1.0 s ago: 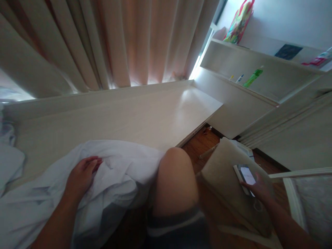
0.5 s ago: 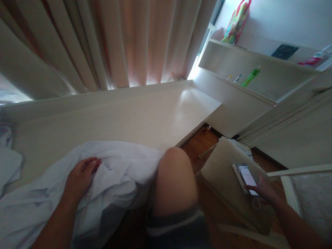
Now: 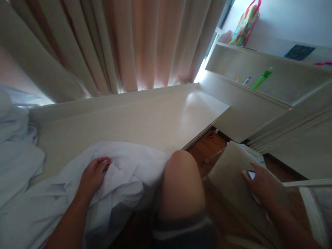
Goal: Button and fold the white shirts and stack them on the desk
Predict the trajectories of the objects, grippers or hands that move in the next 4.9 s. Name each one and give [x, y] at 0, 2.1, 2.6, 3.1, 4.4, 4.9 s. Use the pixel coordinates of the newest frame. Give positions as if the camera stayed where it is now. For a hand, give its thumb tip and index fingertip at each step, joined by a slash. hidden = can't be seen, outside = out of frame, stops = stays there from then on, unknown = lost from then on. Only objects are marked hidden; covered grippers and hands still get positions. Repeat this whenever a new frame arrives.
white button-up shirt: [112, 187] [106, 180] [105, 184] [108, 181] [108, 185] [101, 192]
right hand: [243, 171]/[251, 164] [87, 142]/[90, 134] [96, 137]/[96, 137] [91, 137]/[95, 137] [97, 152]/[97, 157] [91, 160]/[90, 158]

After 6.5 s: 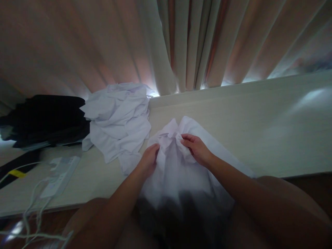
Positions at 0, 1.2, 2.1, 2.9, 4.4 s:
left hand: [164, 146]/[166, 148] [172, 152]/[171, 155] [172, 153]/[170, 156] [174, 154]/[173, 158] [174, 153]/[171, 155]
right hand: [180, 141]/[177, 138] [174, 153]/[171, 150] [175, 155]/[173, 154] stops

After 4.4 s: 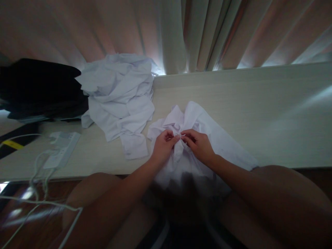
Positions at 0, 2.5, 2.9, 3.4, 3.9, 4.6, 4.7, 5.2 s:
left hand: [181, 136]/[177, 137] [176, 140]/[179, 145] [174, 144]/[170, 140] [176, 143]/[172, 139] [181, 141]/[182, 145] [183, 139]/[184, 141] stops
right hand: [182, 138]/[180, 135] [161, 165]/[159, 164] [159, 169]/[159, 162] [159, 168]/[159, 162] [176, 146]/[178, 143] [184, 139]/[183, 137] stops

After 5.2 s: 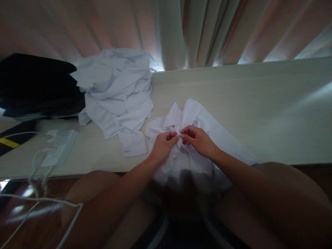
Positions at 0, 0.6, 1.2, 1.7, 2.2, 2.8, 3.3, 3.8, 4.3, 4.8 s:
left hand: [181, 136]/[181, 139] [180, 136]/[179, 139] [180, 136]/[179, 140] [180, 136]/[180, 139] [181, 136]/[181, 139] [182, 137]/[178, 142] [167, 123]/[166, 131] [173, 146]/[169, 151] [177, 135]/[171, 141] [179, 138]/[175, 144]
right hand: [182, 136]/[181, 135] [181, 136]/[180, 137] [180, 136]/[179, 137] [182, 136]/[180, 137] [182, 137]/[180, 137] [181, 135]/[180, 135] [182, 140]/[183, 142] [184, 138]/[184, 138] [185, 137]/[186, 135] [184, 139]/[182, 138]

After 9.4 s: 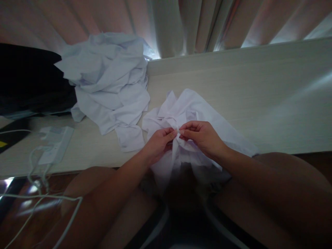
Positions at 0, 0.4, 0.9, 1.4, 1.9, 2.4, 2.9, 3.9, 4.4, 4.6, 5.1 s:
left hand: [180, 131]/[180, 136] [179, 131]/[178, 140] [179, 135]/[177, 142] [181, 138]/[178, 143] [181, 136]/[179, 142] [180, 132]/[177, 137] [181, 132]/[179, 137] [161, 116]/[156, 123] [171, 142]/[167, 145] [170, 132]/[169, 139] [179, 130]/[177, 130]
right hand: [181, 132]/[180, 131] [181, 133]/[182, 131] [180, 132]/[181, 129] [181, 133]/[181, 132] [182, 131]/[181, 132] [182, 129]/[180, 129] [181, 135]/[182, 129] [184, 130]/[186, 133] [189, 133]/[195, 138] [194, 131]/[199, 134] [183, 131]/[182, 127]

